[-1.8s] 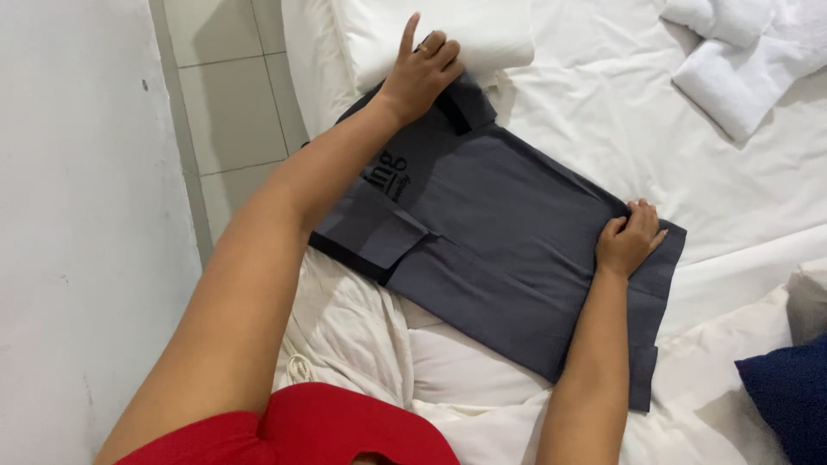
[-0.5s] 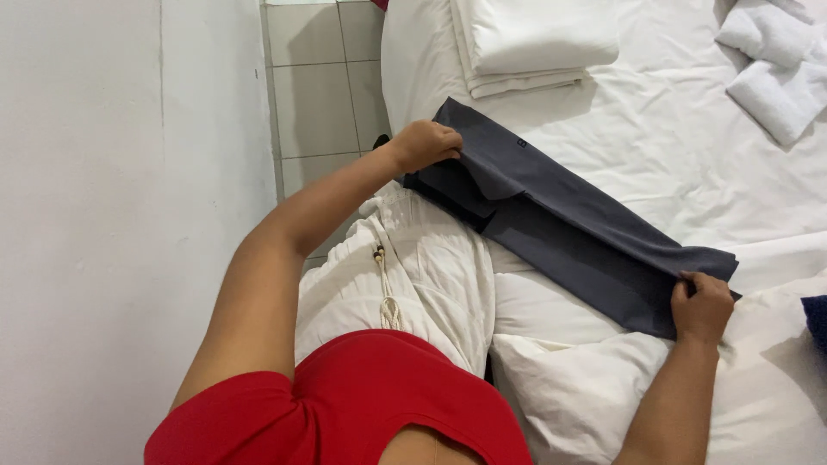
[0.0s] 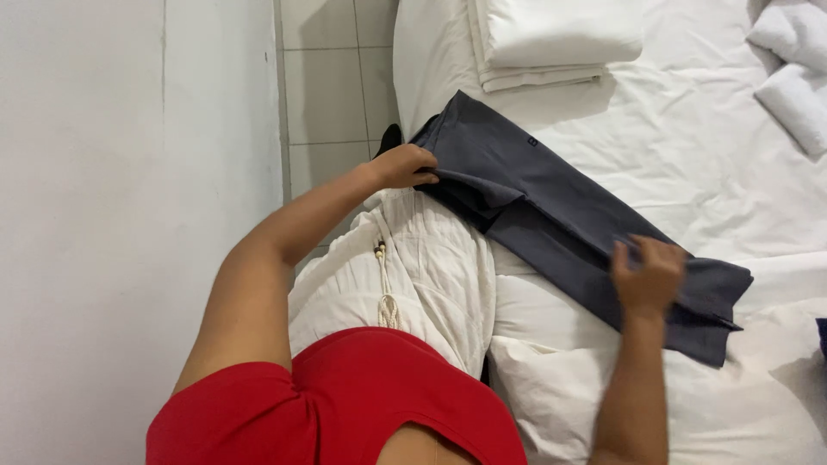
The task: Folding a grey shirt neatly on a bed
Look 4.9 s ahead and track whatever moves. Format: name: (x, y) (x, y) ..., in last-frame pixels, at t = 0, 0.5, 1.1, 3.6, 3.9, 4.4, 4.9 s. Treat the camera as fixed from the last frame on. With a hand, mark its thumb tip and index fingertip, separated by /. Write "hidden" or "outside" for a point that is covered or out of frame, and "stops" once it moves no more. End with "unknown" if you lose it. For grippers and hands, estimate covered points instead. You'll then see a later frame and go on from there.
grey shirt: (569, 222) (581, 239) (575, 233) (664, 181) (652, 180) (649, 178) (604, 194)
left hand: (432, 180)/(429, 175) (442, 158)/(439, 163) (440, 154)/(452, 140) (691, 96)/(722, 46) (612, 222)/(602, 216) (600, 239)/(601, 230) (503, 251)/(519, 235)
right hand: (622, 244)/(635, 237) (493, 203)/(489, 197) (509, 181)/(520, 172) (672, 254)/(685, 269) (658, 255)/(671, 269) (651, 246)/(662, 250) (571, 283)/(577, 285)

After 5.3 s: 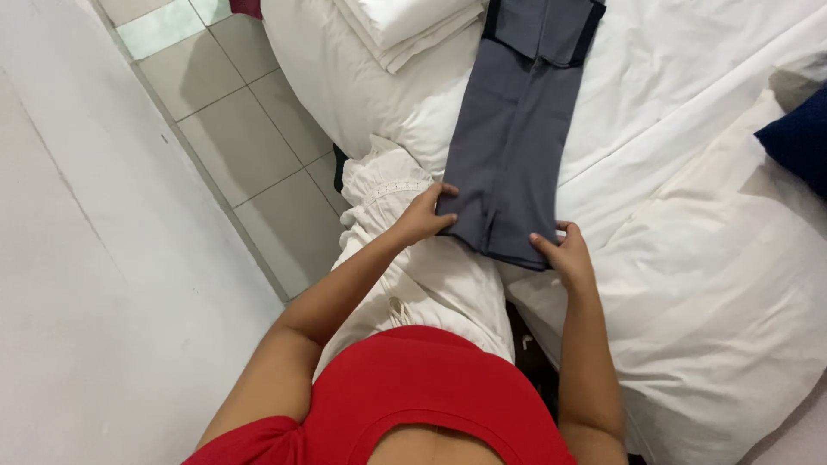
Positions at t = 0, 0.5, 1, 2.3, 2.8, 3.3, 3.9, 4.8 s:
grey shirt: (519, 116) (515, 116) (516, 117) (505, 96) (520, 114) (513, 120) (512, 122) (498, 176)
left hand: (455, 221)/(456, 193) (462, 229)/(468, 223) (467, 237)/(474, 224) (481, 205)/(490, 171) (476, 208)/(473, 189) (477, 220)/(481, 202) (425, 213)/(460, 210) (451, 255)/(428, 262)
right hand: (532, 237)/(556, 224) (477, 227)/(494, 230) (502, 208)/(506, 209) (504, 130)/(516, 106) (511, 195)/(507, 185) (513, 220)/(508, 199) (527, 261)/(505, 225) (561, 305)/(535, 288)

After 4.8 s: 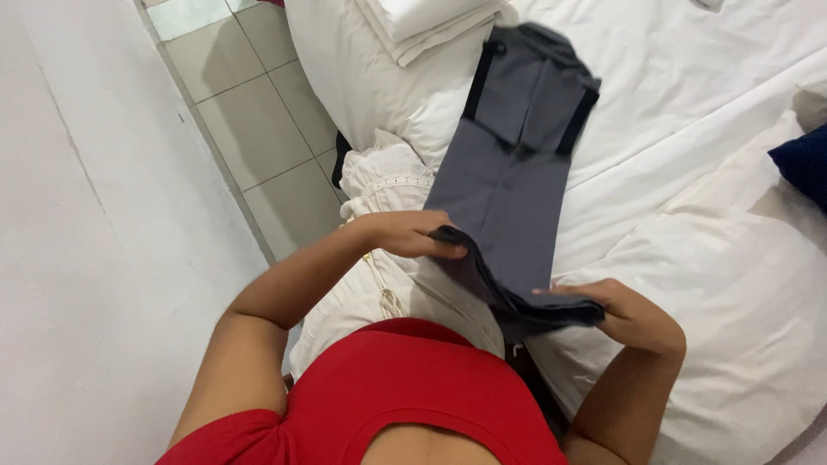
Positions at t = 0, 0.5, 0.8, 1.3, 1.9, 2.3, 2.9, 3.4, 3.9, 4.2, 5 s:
grey shirt: (514, 174) (520, 159) (506, 153) (508, 153) (517, 142) (523, 125) (532, 143) (527, 150) (514, 143) stops
left hand: (461, 251)/(438, 256) (481, 115)/(488, 134) (486, 79)/(493, 99) (494, 91)/(491, 88) (483, 97)/(473, 76) (464, 132)/(456, 134) (463, 171)/(460, 170) (463, 184)/(460, 155) (489, 201)/(497, 174) (496, 154)/(502, 126) (483, 156)/(489, 125)
right hand: (570, 309)/(544, 291) (597, 175)/(582, 171) (573, 127)/(567, 128) (567, 125)/(574, 115) (576, 112)/(588, 103) (578, 130)/(591, 121) (565, 201)/(581, 190) (547, 216)/(576, 197) (495, 176)/(515, 154) (501, 138)/(525, 119) (516, 139)/(542, 122)

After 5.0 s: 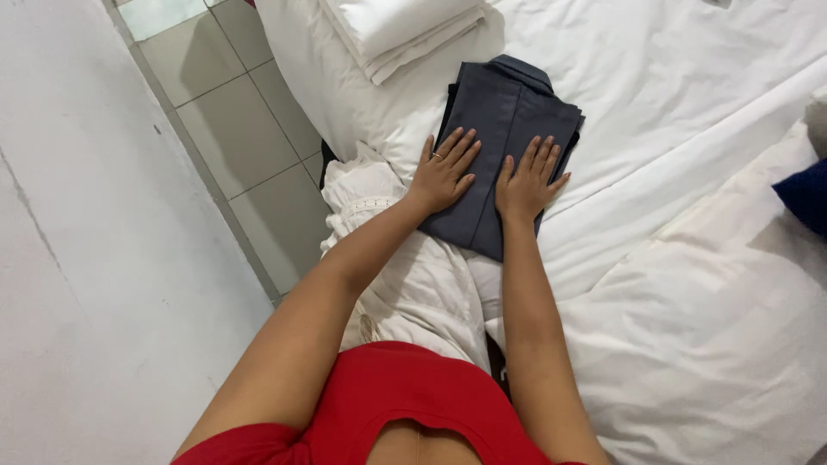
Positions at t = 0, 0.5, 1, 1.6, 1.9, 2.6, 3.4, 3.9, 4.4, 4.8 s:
grey shirt: (501, 152) (501, 152) (501, 152) (508, 172) (506, 174) (500, 185) (501, 168) (494, 161) stops
left hand: (474, 175)/(481, 143) (453, 190)/(471, 162) (436, 185)/(462, 169) (436, 180)/(466, 167) (435, 181)/(459, 171) (431, 186)/(426, 195) (435, 160)/(430, 162) (492, 159)/(501, 129) (488, 144)/(486, 113) (485, 140)/(483, 109)
right hand: (510, 155)/(539, 137) (518, 212)/(542, 191) (561, 229)/(549, 208) (551, 222)/(534, 203) (553, 222)/(534, 207) (543, 227)/(555, 254) (552, 197)/(563, 202) (490, 154)/(509, 129) (495, 144)/(518, 123) (506, 141)/(533, 123)

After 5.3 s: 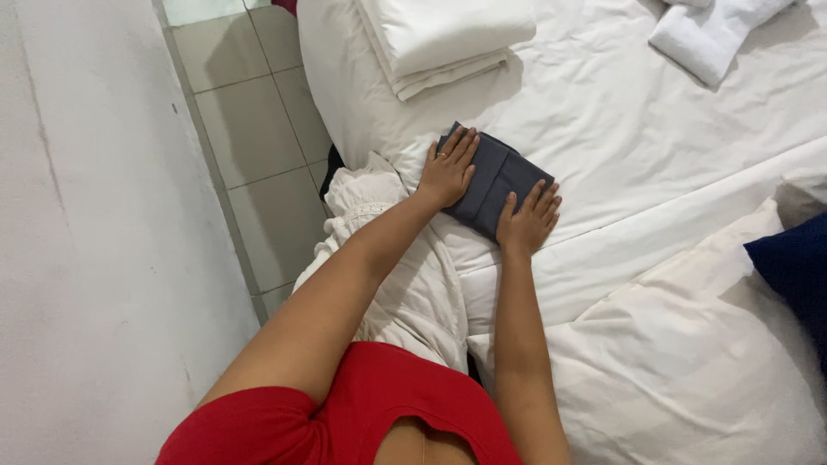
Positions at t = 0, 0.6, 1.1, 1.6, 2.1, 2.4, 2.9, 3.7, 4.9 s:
grey shirt: (491, 183) (500, 187) (496, 195) (484, 200) (517, 125) outside outside outside outside
left hand: (474, 163)/(479, 137) (443, 191)/(438, 162) (436, 198)/(426, 179) (440, 186)/(430, 177) (427, 103)/(432, 110) (415, 32)/(414, 17) (437, 33)/outside (436, 28)/outside (447, 48)/(442, 14)
right hand: (513, 193)/(542, 181) (519, 229)/(551, 220) (532, 212)/(549, 216) (508, 203)/(525, 200) (562, 128)/(562, 126) outside outside outside (576, 178)/(593, 170)

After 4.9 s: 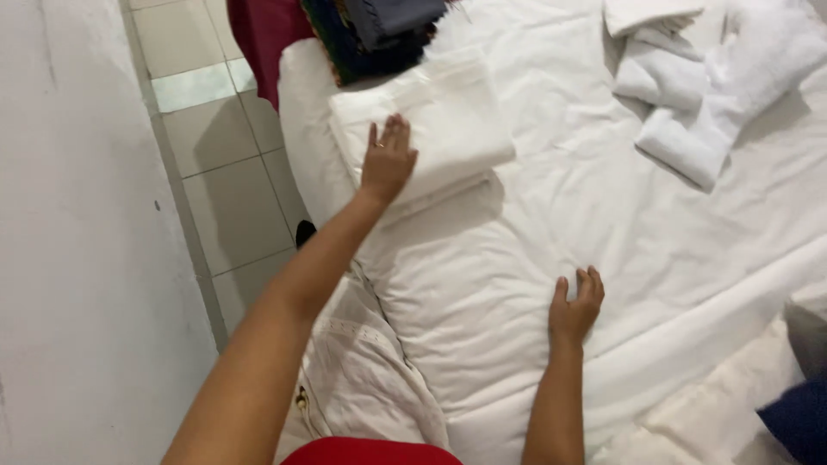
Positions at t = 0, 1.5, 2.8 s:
white hand towel: (677, 114) (635, 137) (553, 231)
left hand: (417, 152)/(409, 122) (527, 209)/(532, 178) (474, 287)/(476, 254)
right hand: (558, 281)/(576, 273) (588, 142)/(642, 101) (537, 264)/(541, 238)

